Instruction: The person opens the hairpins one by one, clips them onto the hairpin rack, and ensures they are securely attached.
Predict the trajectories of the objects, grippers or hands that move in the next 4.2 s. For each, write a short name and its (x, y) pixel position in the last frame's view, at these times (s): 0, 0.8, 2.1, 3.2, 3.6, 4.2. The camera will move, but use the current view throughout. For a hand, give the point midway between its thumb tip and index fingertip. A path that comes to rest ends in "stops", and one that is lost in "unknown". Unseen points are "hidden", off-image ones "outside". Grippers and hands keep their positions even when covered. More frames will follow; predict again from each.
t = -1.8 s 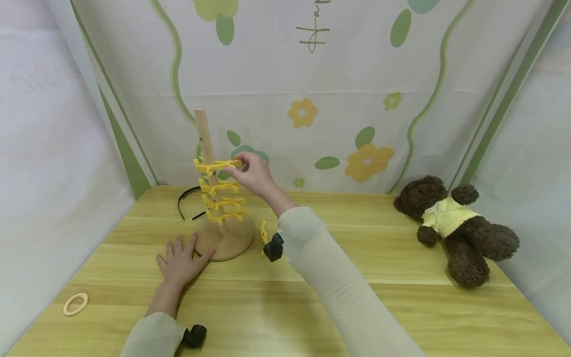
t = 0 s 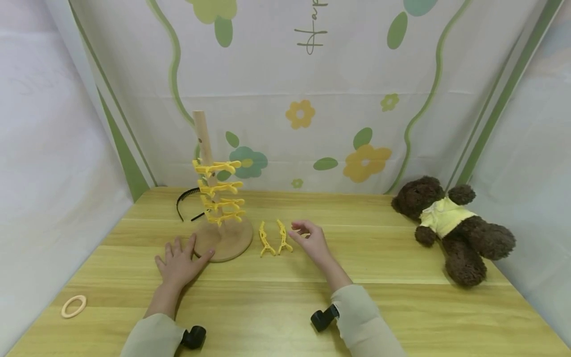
yellow hair clip: (283, 237) (284, 237) (291, 234) (301, 206) (295, 177) (252, 149)
right hand: (290, 229) (289, 247) (297, 247) (318, 210) (313, 181) (271, 151)

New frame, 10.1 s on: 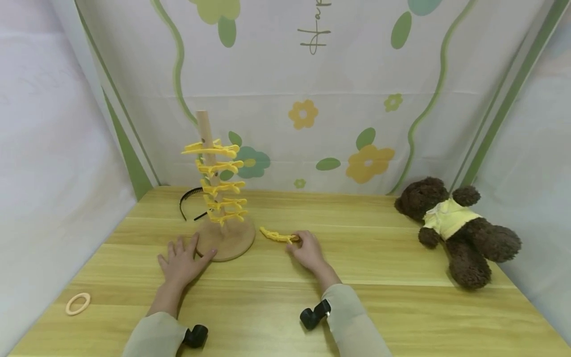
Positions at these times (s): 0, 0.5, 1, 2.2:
yellow hair clip: (278, 236) (291, 224) (297, 193) (241, 129)
right hand: (288, 243) (303, 228) (314, 196) (264, 128)

